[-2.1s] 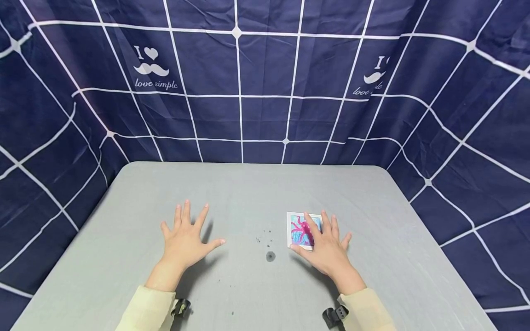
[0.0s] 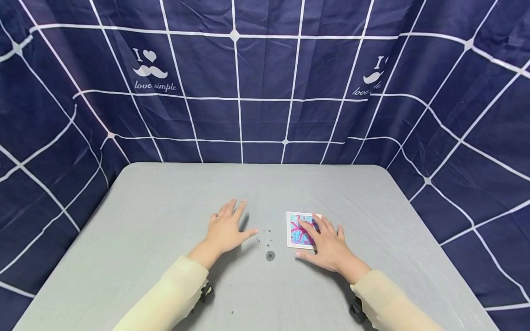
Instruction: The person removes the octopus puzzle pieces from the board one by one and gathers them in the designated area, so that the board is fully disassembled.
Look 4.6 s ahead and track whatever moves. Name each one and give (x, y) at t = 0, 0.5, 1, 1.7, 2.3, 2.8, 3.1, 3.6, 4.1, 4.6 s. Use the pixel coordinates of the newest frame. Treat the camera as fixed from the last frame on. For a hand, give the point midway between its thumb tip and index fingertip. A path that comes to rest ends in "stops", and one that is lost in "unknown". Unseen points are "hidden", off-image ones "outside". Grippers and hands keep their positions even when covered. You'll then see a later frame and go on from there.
left hand: (258, 216) (273, 215) (284, 213) (293, 212) (296, 215) stops

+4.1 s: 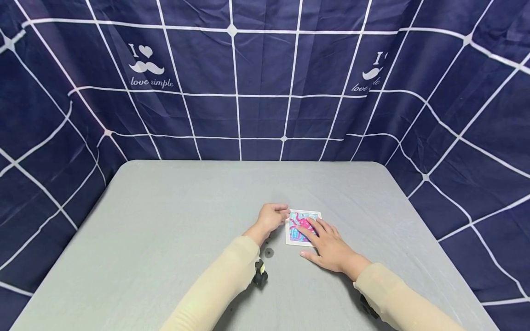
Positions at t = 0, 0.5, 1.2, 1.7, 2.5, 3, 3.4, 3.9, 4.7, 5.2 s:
light blue corner puzzle piece with pink tentacle: (294, 217) (294, 216) (294, 217) (294, 217) (282, 213) (270, 211) (256, 210) (242, 208) (234, 209) (233, 210)
left hand: (297, 212) (296, 211) (299, 215) (299, 216) (286, 211) (274, 209) (260, 209) (246, 208) (237, 208) (235, 208)

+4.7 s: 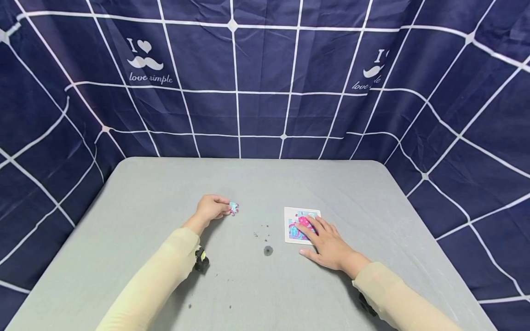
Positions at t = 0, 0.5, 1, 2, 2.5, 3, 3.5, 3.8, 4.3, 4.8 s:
left hand: (237, 206) (234, 206) (233, 201) (260, 204) (281, 209) (296, 210) (300, 210) stops

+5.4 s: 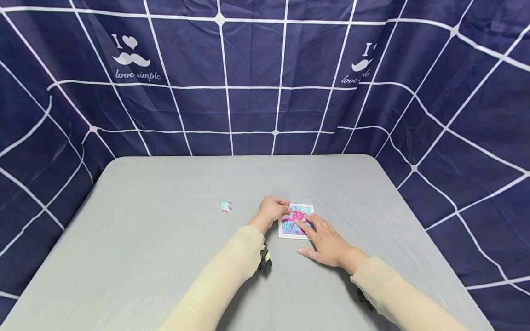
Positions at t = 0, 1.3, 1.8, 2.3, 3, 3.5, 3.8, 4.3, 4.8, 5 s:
blue and pink edge puzzle piece: (296, 211) (296, 210) (295, 210) (285, 210) (264, 207) (253, 205) (250, 205) stops
left hand: (298, 208) (300, 208) (299, 210) (288, 209) (266, 205) (256, 204) (252, 204) (250, 204) stops

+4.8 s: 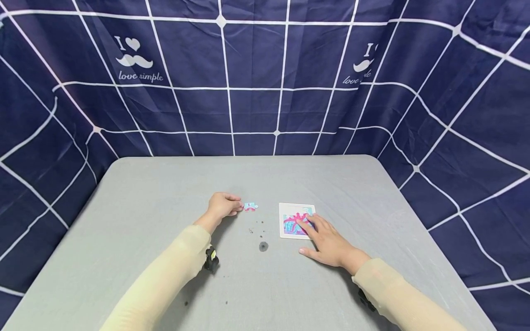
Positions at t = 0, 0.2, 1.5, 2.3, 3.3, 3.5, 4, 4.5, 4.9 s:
left hand: (248, 203) (249, 201) (275, 209) (297, 208) (311, 208) stops

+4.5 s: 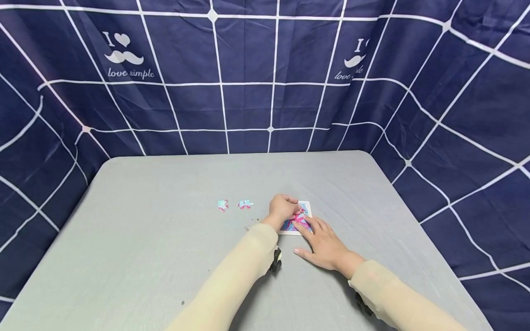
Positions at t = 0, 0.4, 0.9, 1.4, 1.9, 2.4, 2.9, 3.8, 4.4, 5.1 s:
light blue corner puzzle piece with pink tip: (303, 209) (303, 209) (302, 208) (297, 205) (275, 201) (264, 203) (265, 204) (265, 205) (265, 205) hidden
left hand: (308, 206) (308, 207) (307, 206) (301, 203) (280, 198) (269, 200) (269, 202) (265, 199) (278, 198) (288, 205)

